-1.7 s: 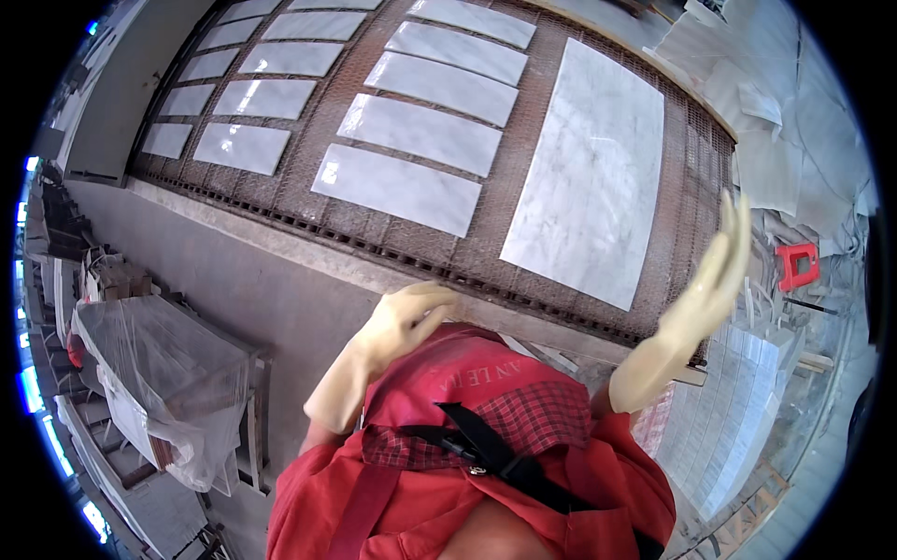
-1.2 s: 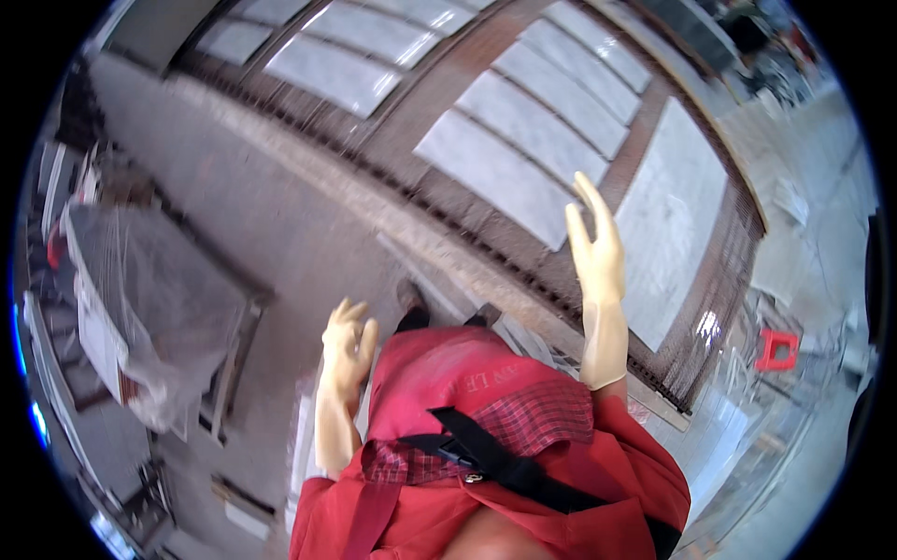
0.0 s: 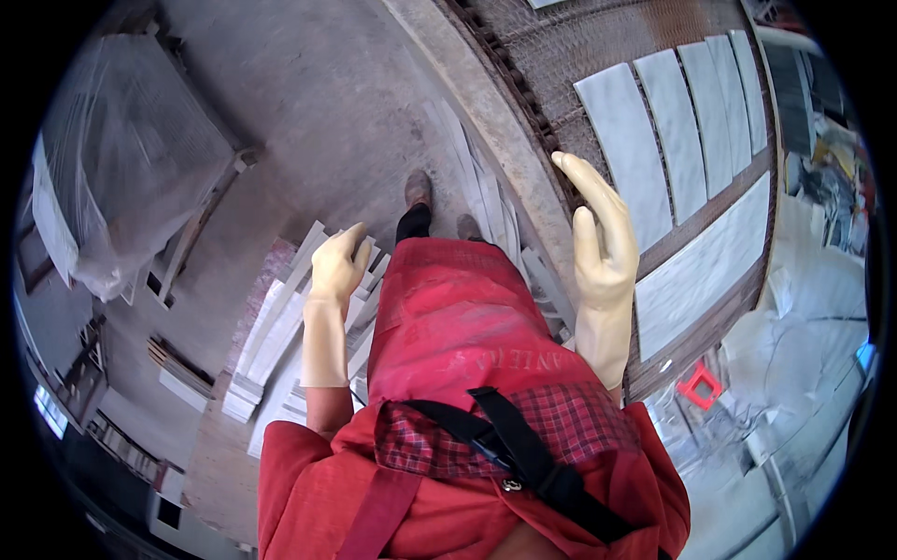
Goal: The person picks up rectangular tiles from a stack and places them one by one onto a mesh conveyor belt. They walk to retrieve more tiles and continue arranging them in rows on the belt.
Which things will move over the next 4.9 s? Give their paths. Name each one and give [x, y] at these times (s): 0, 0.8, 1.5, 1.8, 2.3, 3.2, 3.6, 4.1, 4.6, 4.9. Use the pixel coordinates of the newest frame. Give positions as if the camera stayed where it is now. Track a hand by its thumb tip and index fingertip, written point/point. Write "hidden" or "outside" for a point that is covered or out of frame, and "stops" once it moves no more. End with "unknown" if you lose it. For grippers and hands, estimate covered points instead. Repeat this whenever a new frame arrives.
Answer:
left hand: [365, 246]/[360, 229] [316, 268]/[307, 254] [112, 288]/[126, 266] [79, 304]/[95, 301] [91, 353]/[105, 349] [135, 419]/[138, 414] [157, 428]/[159, 424] [170, 423]/[173, 418] [196, 413]/[198, 407] [214, 413]/[221, 412]
right hand: [572, 204]/[568, 165] [391, 180]/[367, 156] [120, 354]/[107, 358] [90, 372]/[81, 360] [103, 396]/[104, 387] [135, 413]/[136, 408] [146, 423]/[149, 417] [142, 416]/[143, 412] [149, 390]/[150, 384] [154, 369]/[153, 360]

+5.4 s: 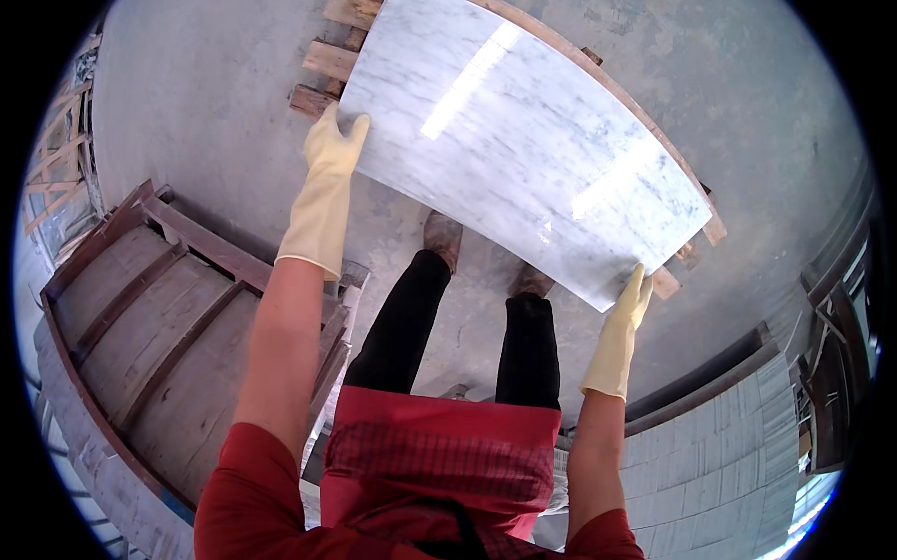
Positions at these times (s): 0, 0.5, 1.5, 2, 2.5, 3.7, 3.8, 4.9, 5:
large white marble tile: [519, 146] [524, 146] [509, 170] [516, 219] [526, 410] [388, 524] [383, 537] [341, 551] [342, 551]
left hand: [366, 118]/[334, 105] [365, 135]/[333, 121] [338, 145]/[333, 160] [332, 172]/[329, 191] [360, 399]/[370, 396] [387, 558]/[400, 552] outside outside outside
right hand: [641, 264]/[645, 263] [643, 262]/[645, 266] [656, 253]/[648, 259] [685, 282]/[671, 287] [734, 392]/[734, 391] [405, 458]/[431, 437] [377, 469]/[398, 450] [243, 470]/[252, 464] [254, 472]/[268, 473]

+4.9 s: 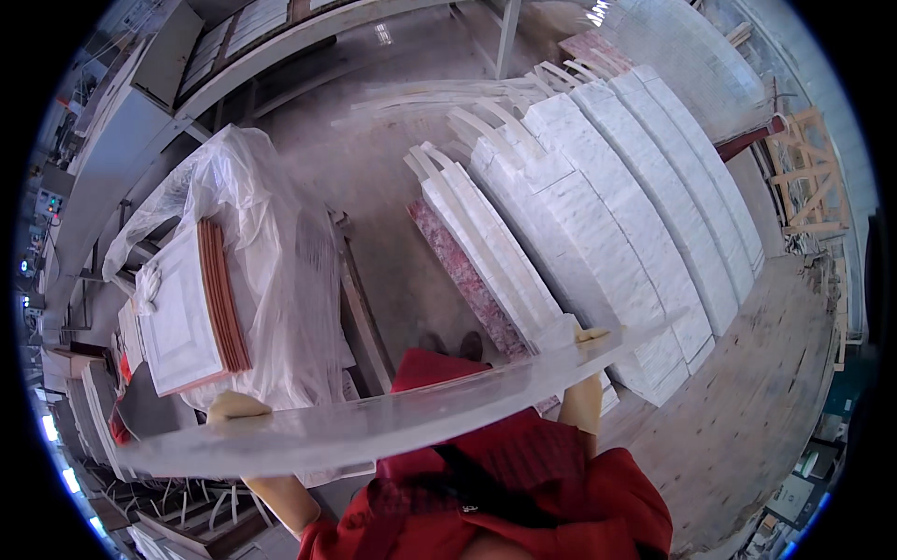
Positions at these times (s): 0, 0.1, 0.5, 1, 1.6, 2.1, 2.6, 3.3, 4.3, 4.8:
large white marble tile: [413, 416] [403, 408] [306, 283] [265, 180] [288, 44] outside outside outside outside outside
left hand: [234, 427]/[245, 406] [228, 427]/[232, 401] [152, 302]/[177, 299] [118, 254]/[148, 250] [164, 89]/[172, 106] outside/[271, 6] outside outside outside outside
right hand: [625, 331]/[606, 326] [604, 316]/[581, 324] [538, 183]/[519, 197] [467, 92]/[446, 102] [434, 25]/[426, 24] [487, 7]/[481, 20] outside outside outside outside

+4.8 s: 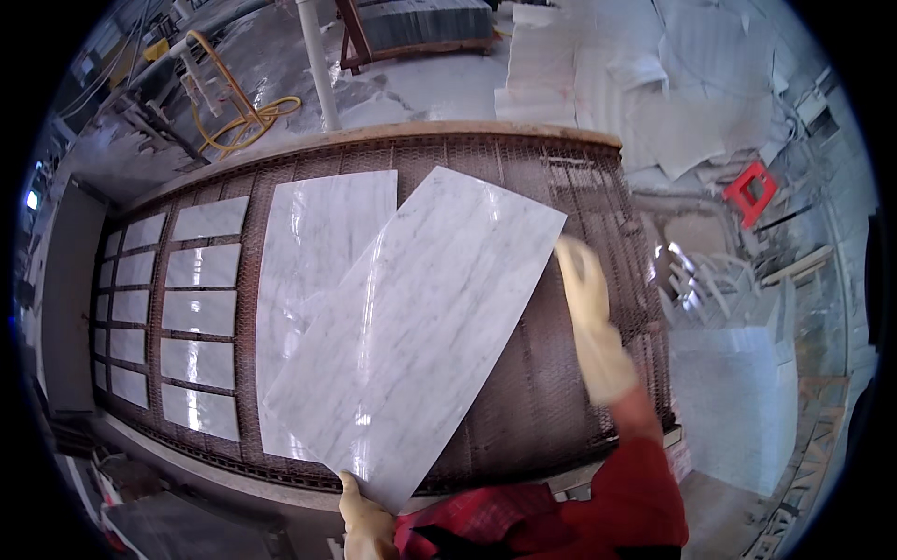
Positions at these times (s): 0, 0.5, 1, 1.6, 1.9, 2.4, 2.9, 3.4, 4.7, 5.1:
large white marble tile: [409, 333] [442, 332] [490, 342] [494, 323] [498, 323] [498, 305] [496, 308] [494, 306] [488, 305] [485, 306]
left hand: [340, 467]/[366, 466] [424, 464]/[446, 450] [422, 463]/[449, 465] [455, 444]/[477, 455] [459, 441]/[486, 459] [435, 449]/[422, 432] [462, 439]/[443, 417] [464, 439]/[442, 412] stops
right hand: [563, 253]/[560, 247] [478, 438]/[474, 416] [562, 403]/[538, 403] [567, 381]/[561, 378] [568, 377]/[564, 376] [578, 374]/[572, 369] [587, 371]/[570, 369] [582, 376]/[576, 364] [568, 374]/[566, 362] [575, 375]/[570, 361]

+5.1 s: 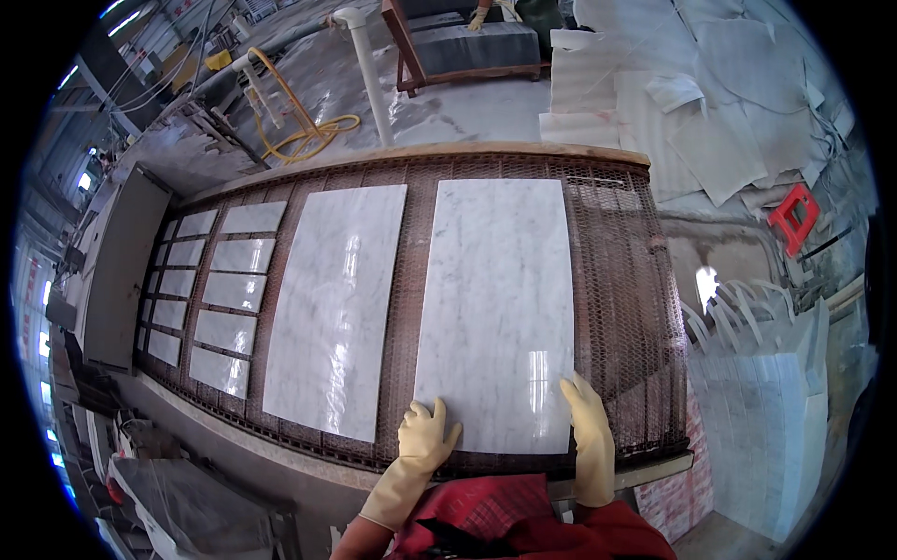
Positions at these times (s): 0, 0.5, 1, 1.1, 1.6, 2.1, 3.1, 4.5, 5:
left hand: [457, 426]/[437, 401] [456, 427]/[438, 400] [448, 423]/[428, 397] [448, 423]/[428, 397] [448, 421]/[429, 397] [439, 427]/[432, 427] [469, 497]/[461, 499] [164, 541]/[160, 537] outside
right hand: [567, 380]/[569, 369] [562, 386]/[565, 376] [538, 389]/[571, 374] [538, 389]/[570, 375] [543, 390]/[562, 365] [475, 354]/[468, 318] [357, 438]/[358, 403] [207, 554]/[207, 552] outside

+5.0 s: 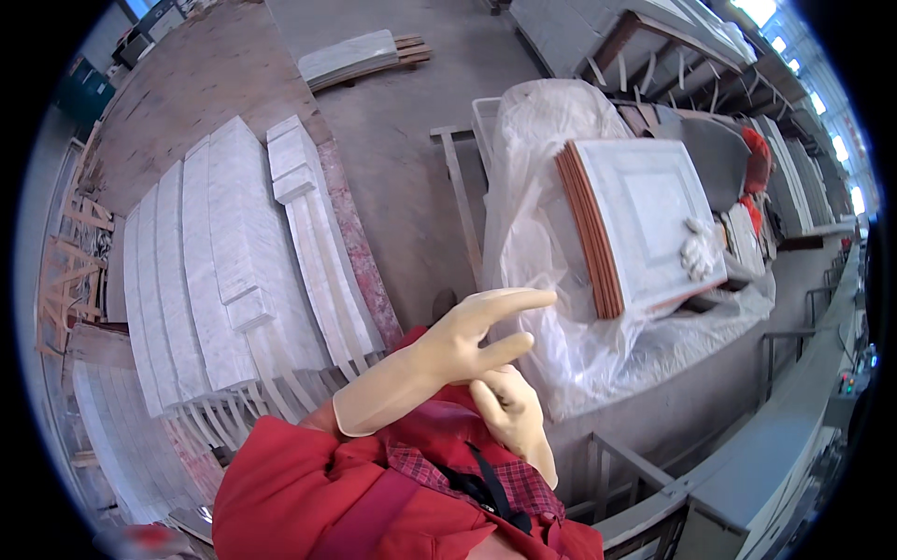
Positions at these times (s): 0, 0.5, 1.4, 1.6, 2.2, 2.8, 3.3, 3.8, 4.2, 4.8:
large white marble tile with darker veins: [346, 53] [346, 53] [346, 53] [346, 53] [346, 53] [346, 53] [350, 55] [347, 65] [343, 59] [330, 43]
left hand: [530, 341]/[547, 296] [409, 121]/[421, 108] [362, 21]/[365, 24] [355, 23]/[356, 26] [358, 40]/[364, 48] [371, 63]/[377, 71] [370, 64]/[377, 72] [359, 81]/[368, 89] [357, 67]/[364, 73] [335, 29]/[336, 35]
right hand: [471, 382]/[463, 372] [442, 150]/[439, 150] [390, 17]/[391, 21] [376, 14]/[377, 18] [379, 15]/[382, 18] [377, 38]/[376, 33] [376, 39]/[383, 38] [383, 46]/[390, 46] [372, 45]/[380, 48] [357, 46]/[363, 58]

